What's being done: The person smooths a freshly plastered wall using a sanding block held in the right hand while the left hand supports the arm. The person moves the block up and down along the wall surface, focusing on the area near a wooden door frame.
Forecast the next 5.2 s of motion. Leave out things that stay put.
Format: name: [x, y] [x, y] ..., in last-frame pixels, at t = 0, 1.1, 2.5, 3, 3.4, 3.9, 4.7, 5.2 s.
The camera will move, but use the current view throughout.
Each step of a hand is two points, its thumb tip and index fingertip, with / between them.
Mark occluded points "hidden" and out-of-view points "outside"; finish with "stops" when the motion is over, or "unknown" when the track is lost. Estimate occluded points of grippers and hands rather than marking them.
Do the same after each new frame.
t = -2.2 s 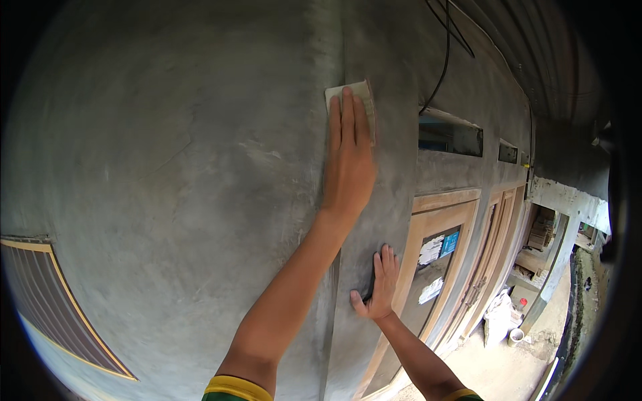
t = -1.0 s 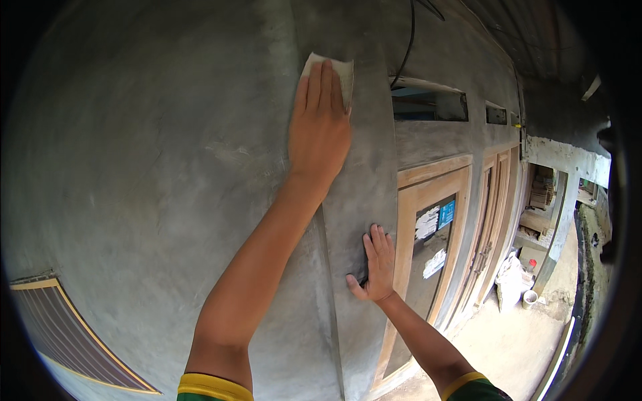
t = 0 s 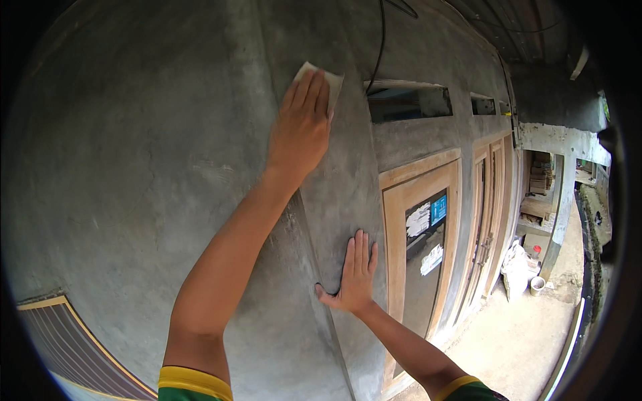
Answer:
folded sandpaper sheet: [317, 88] [306, 120] [292, 147] [319, 206] [324, 221] [318, 191] [298, 152] [300, 139]
left hand: [331, 113]/[324, 87] [320, 125]/[309, 101] [313, 177]/[296, 157] [327, 226]/[312, 194] [339, 235]/[315, 200] [336, 215]/[310, 179] [322, 192]/[291, 154] [321, 163]/[287, 122]
right hand: [319, 285]/[353, 239] [324, 283]/[357, 238] [325, 282]/[359, 239] [330, 279]/[364, 237] [336, 271]/[363, 235] [332, 280]/[365, 237] [328, 285]/[366, 238] unknown

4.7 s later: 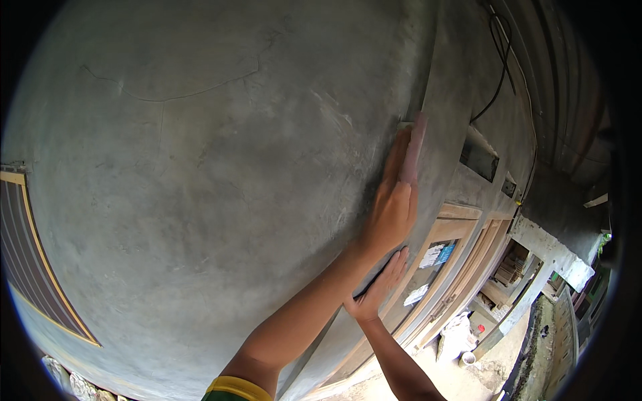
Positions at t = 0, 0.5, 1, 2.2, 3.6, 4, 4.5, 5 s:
folded sandpaper sheet: [412, 146] [420, 136] [436, 138] [423, 73] [403, 185] [387, 237] [351, 302] [340, 310]
left hand: [406, 194]/[413, 145] [417, 167]/[426, 116] [425, 158]/[437, 106] [426, 111]/[415, 131] [402, 218]/[398, 175] [392, 264]/[382, 228] [353, 310]/[356, 287] [350, 312]/[350, 288]

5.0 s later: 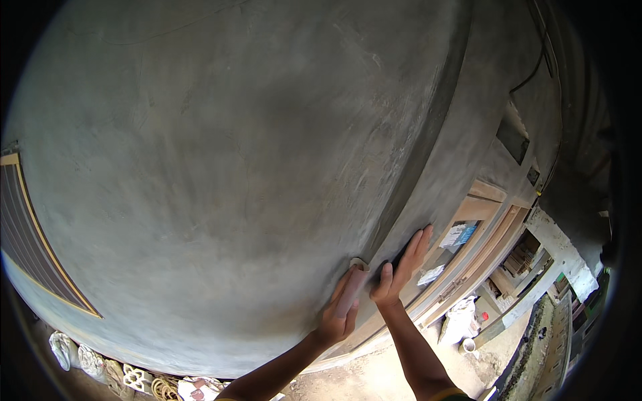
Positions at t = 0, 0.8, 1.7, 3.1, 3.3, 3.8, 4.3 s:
folded sandpaper sheet: [352, 288] [355, 254] [348, 235] [363, 225] [368, 234] [381, 225] [404, 218]
left hand: [362, 291]/[364, 263] [369, 258]/[358, 227] [358, 247]/[356, 242] [371, 252]/[370, 259] [373, 256]/[374, 254] [382, 253]/[385, 237] [410, 255]/[395, 216]
right hand: [389, 265]/[421, 229] [363, 261]/[395, 230] [351, 268]/[383, 229] [364, 258]/[397, 226] [367, 256]/[399, 228] [367, 253]/[397, 227] [382, 250]/[409, 228]

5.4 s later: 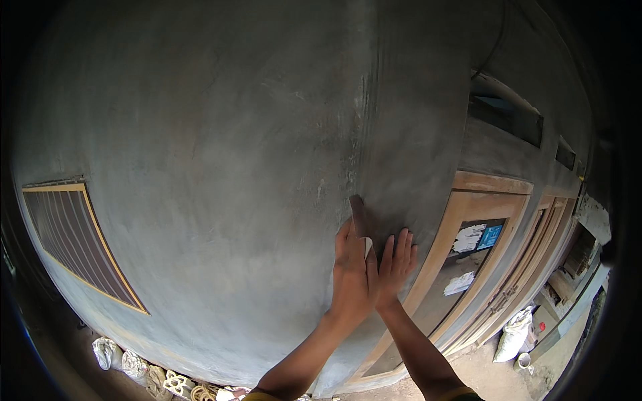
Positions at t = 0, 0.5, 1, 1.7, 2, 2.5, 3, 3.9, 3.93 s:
folded sandpaper sheet: [361, 222] [355, 209] [353, 194] [387, 203] [402, 197] [394, 179] [394, 181] [404, 203] [405, 198]
left hand: [363, 241]/[366, 237] [355, 227]/[361, 222] [354, 224]/[359, 228] [390, 228]/[377, 188] [404, 229]/[383, 183] [399, 226]/[380, 178] [397, 217]/[384, 167] [405, 219]/[387, 177] [405, 221]/[387, 178]
right hand: [363, 266]/[392, 236] [359, 273]/[384, 238] [358, 273]/[383, 238] [370, 260]/[398, 238] [370, 275]/[394, 258] [371, 264]/[401, 240] [376, 259]/[400, 235] unknown

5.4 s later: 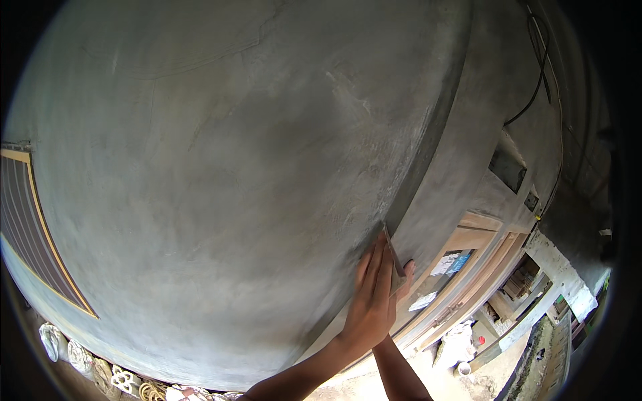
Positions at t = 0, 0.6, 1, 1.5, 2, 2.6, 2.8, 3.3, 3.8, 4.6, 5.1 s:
folded sandpaper sheet: [392, 255] [413, 234] [428, 219] [440, 189] [448, 157] [452, 133] [450, 138] [461, 92] [465, 78] [478, 35] [469, 22]
left hand: [398, 281]/[388, 242] [410, 259]/[409, 209] [420, 242]/[419, 193] [437, 218]/[430, 169] [447, 200]/[434, 154] [442, 165]/[444, 124] [445, 150]/[446, 110] [454, 120]/[452, 88] [465, 91]/[458, 63] [476, 61]/[469, 39] [474, 35]/[464, 28]
right hand: [370, 277]/[400, 262] [361, 281]/[390, 263] [362, 270]/[389, 244] [405, 221]/[438, 199] [398, 224]/[438, 199] [405, 231]/[434, 200] stops

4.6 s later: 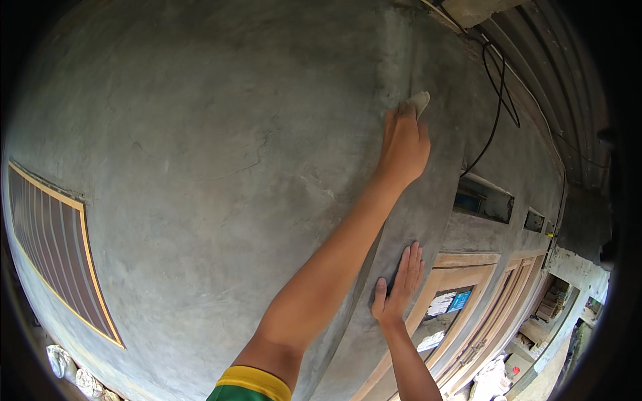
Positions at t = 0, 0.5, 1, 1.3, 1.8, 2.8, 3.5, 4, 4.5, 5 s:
folded sandpaper sheet: [418, 104] [415, 91] [413, 71] [413, 83] [407, 135] [405, 209] [386, 241] [374, 247] [344, 301] [327, 319]
left hand: [418, 129]/[414, 109] [418, 103]/[413, 97] [417, 95]/[413, 95] [420, 108]/[411, 96] [409, 145]/[403, 120] [408, 222]/[401, 187] [392, 260]/[389, 225] [370, 283]/[372, 250] [345, 317]/[352, 285] [330, 334]/[335, 332]

